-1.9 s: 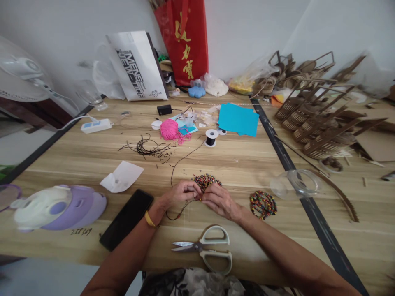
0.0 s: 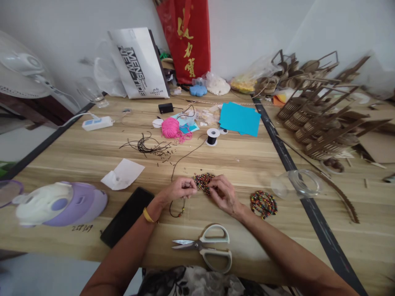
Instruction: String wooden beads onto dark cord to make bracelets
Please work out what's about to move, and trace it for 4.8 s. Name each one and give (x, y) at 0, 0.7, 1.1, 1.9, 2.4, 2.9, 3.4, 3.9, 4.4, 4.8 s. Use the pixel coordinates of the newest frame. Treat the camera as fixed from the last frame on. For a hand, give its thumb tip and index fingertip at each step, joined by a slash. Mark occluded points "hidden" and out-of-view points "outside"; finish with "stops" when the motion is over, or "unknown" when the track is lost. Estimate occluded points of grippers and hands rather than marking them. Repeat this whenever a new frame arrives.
dark beading cord: (172, 181) (175, 170) (165, 183) (164, 187) (165, 187) (166, 184) (164, 185) stops
left hand: (198, 192)/(195, 193) (187, 181)/(185, 183) (197, 193)/(194, 194) (202, 200)/(199, 202) (202, 202)/(199, 204) (204, 198)/(199, 199) stops
right hand: (211, 190)/(207, 188) (202, 195)/(205, 193) (203, 192)/(205, 193) (202, 193)/(203, 193) (202, 193)/(203, 193) (204, 190)/(204, 192) (208, 189)/(206, 189) (207, 193)/(204, 193) (206, 195)/(204, 195) (205, 196)/(203, 196)

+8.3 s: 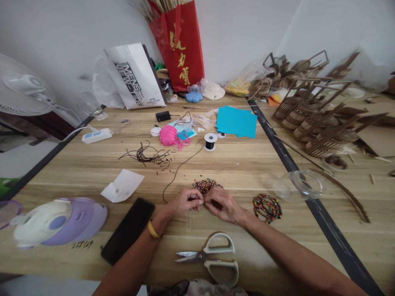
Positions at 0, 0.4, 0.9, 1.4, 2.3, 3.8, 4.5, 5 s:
left hand: (205, 203)/(201, 204) (206, 203)/(202, 204) (205, 204)/(201, 204) (206, 204)/(201, 204) (205, 206)/(201, 204) (201, 196)/(203, 192) (192, 191)/(195, 180) (199, 195)/(203, 191)
right hand: (206, 204)/(206, 205) (206, 204)/(204, 205) (206, 205)/(204, 206) (206, 205)/(204, 206) (206, 206)/(204, 207) (210, 204)/(208, 205) (212, 198)/(210, 200) (210, 203)/(207, 203)

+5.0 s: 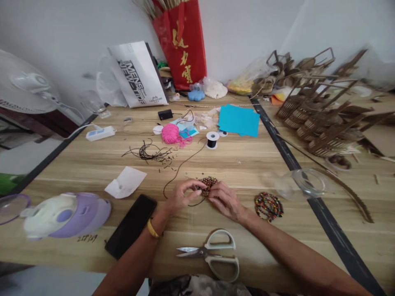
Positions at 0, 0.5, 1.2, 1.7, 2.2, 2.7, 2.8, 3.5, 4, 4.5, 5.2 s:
left hand: (201, 192)/(205, 188) (207, 198)/(206, 199) (208, 196)/(206, 199) (208, 201)/(206, 200) (202, 193)/(200, 194) stops
right hand: (211, 200)/(208, 200) (211, 199)/(208, 199) (208, 202)/(208, 197) (210, 198)/(210, 201) (216, 189)/(212, 188) (212, 194)/(207, 192) (210, 195)/(206, 194) (205, 197)/(200, 196) stops

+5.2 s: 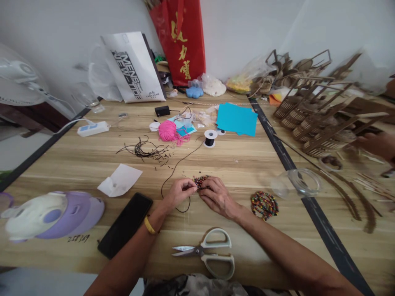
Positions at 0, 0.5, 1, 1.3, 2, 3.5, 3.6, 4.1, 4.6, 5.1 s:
left hand: (197, 189)/(196, 191) (202, 193)/(199, 194) (203, 196)/(200, 196) (203, 195)/(200, 196) (203, 195)/(200, 195) (203, 195)/(201, 196) (203, 195)/(201, 196) (203, 196)/(202, 197) (203, 197)/(202, 195) (204, 197)/(202, 192)

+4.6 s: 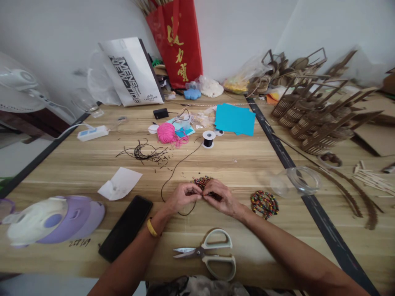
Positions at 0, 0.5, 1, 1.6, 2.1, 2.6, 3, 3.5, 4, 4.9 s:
left hand: (203, 198)/(202, 196) (203, 198)/(201, 193) (204, 199)/(202, 194) (203, 197)/(204, 193) (193, 187)/(196, 197) (198, 188)/(202, 188) (206, 197)/(203, 196) (202, 192)/(198, 193) (191, 181)/(193, 185) (206, 193)/(210, 180)
right hand: (205, 197)/(203, 197) (205, 197)/(204, 197) (204, 198)/(203, 197) (208, 197)/(205, 196) (210, 192)/(208, 194) (209, 194)/(206, 194) (208, 196)/(206, 195) (214, 184)/(210, 181) (219, 175)/(213, 168) (204, 191)/(204, 170)

